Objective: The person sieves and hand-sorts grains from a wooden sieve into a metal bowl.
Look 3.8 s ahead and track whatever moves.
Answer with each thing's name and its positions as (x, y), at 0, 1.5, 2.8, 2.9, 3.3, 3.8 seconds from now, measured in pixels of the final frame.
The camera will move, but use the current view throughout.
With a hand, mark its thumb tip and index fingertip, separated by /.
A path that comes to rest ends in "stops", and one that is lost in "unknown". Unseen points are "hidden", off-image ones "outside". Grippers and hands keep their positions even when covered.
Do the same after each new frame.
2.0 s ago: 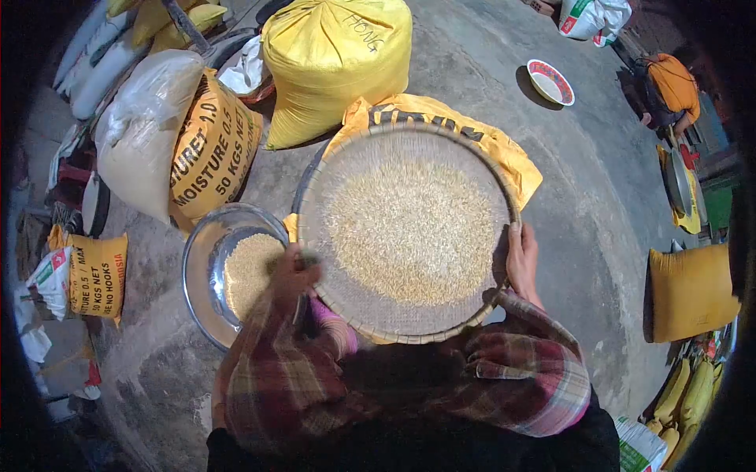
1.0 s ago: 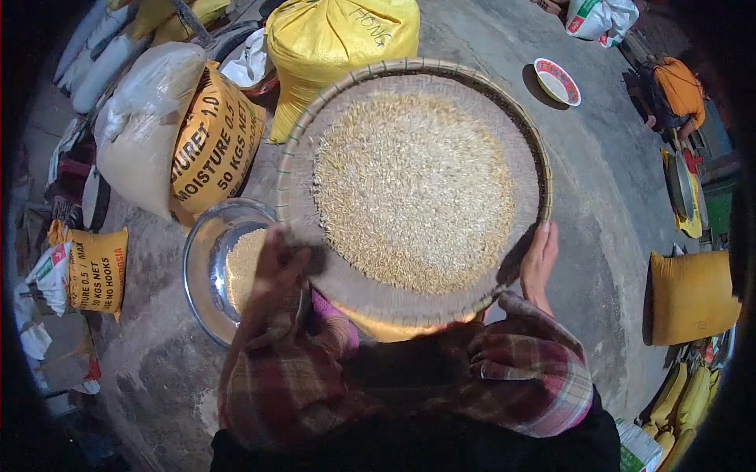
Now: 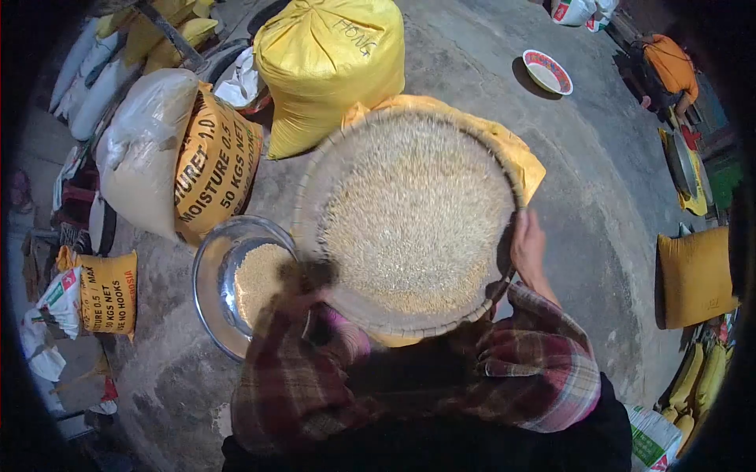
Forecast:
round woven wooden sieve: (409, 221) (410, 234) (413, 232) (414, 241) (409, 237) (414, 248)
left hand: (322, 292)/(312, 263) (329, 291)/(325, 265) (337, 289)/(341, 268) (338, 291)/(342, 273) (328, 294)/(326, 275) (331, 307)/(333, 294)
right hand: (523, 213)/(520, 213) (514, 203)/(513, 207) (515, 199)/(515, 201) (516, 207)/(517, 208) (513, 203)/(512, 206) (514, 214)/(514, 211)

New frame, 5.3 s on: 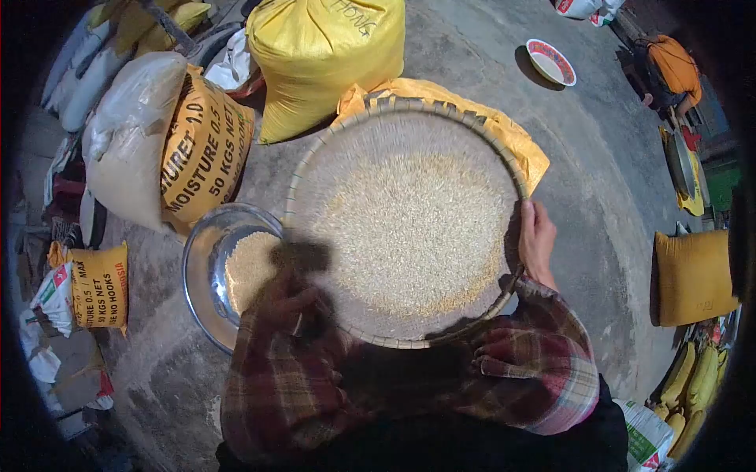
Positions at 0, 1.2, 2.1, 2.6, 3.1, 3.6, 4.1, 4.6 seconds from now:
round woven wooden sieve: (406, 224) (401, 220) (403, 223) (400, 222) (408, 233) (403, 238) (396, 207) (398, 210)
left hand: (317, 297)/(318, 274) (309, 268)/(309, 254) (316, 274)/(315, 255) (313, 284)/(309, 257) (319, 278)/(316, 258) (321, 294)/(319, 278) (305, 286)/(299, 259) (302, 290)/(295, 255)
right hand: (529, 203)/(526, 201) (510, 194)/(512, 199) (509, 192)/(512, 196) (507, 188)/(509, 190) (512, 197)/(514, 198) (510, 202)/(511, 205) (531, 177)/(528, 180) (532, 189)/(531, 190)

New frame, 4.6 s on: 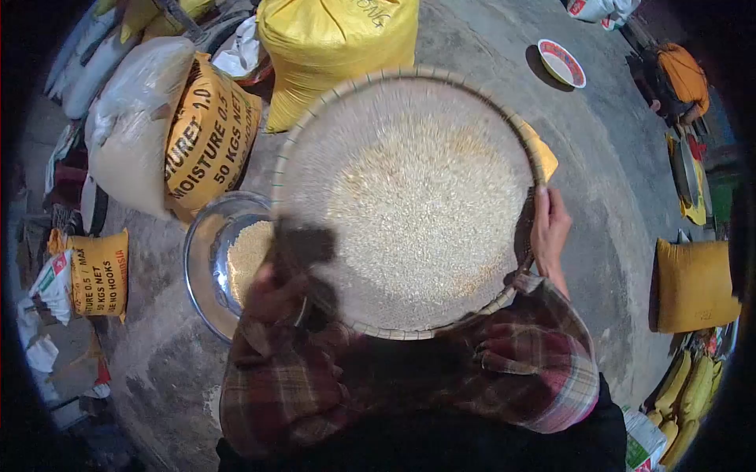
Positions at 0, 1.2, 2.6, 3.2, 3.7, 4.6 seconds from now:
round woven wooden sieve: (408, 204) (410, 229) (417, 212) stops
left hand: (309, 282)/(302, 245) (324, 280)/(321, 252) (329, 242)/(325, 240) (330, 204)/(326, 205) (405, 160)/(405, 151) (400, 141)/(404, 135)
right hand: (542, 189)/(541, 190) (519, 197)/(520, 194) (510, 187)/(518, 190) (501, 184)/(500, 167) (442, 158)/(440, 149) (418, 152)/(420, 141)

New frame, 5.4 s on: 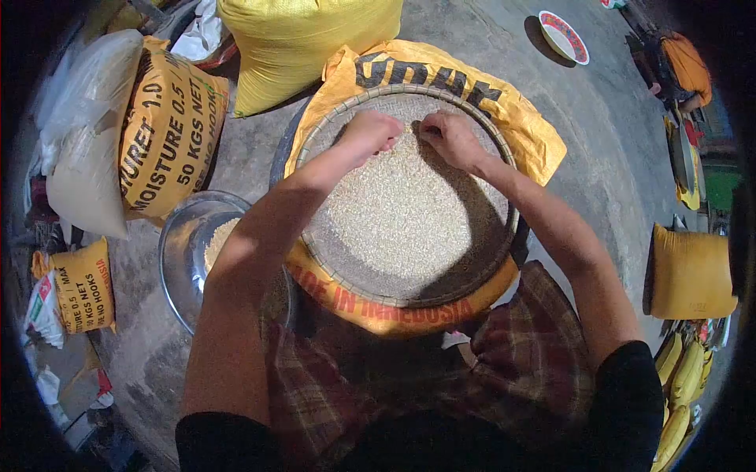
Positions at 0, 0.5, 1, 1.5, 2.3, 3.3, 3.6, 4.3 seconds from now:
left hand: (400, 127)/(402, 132) (402, 130)/(396, 128) (406, 130)/(403, 131) (402, 134)/(395, 130) (406, 134)/(399, 137) (409, 140)/(406, 138) (417, 137)/(415, 139) (414, 147)/(408, 141)
right hand: (425, 136)/(425, 129) (436, 127)/(437, 123) (429, 138)/(428, 134) (430, 144)/(430, 140) (442, 139)/(444, 139) (440, 146)/(441, 143) (445, 143)/(446, 142) (443, 136)/(444, 134)

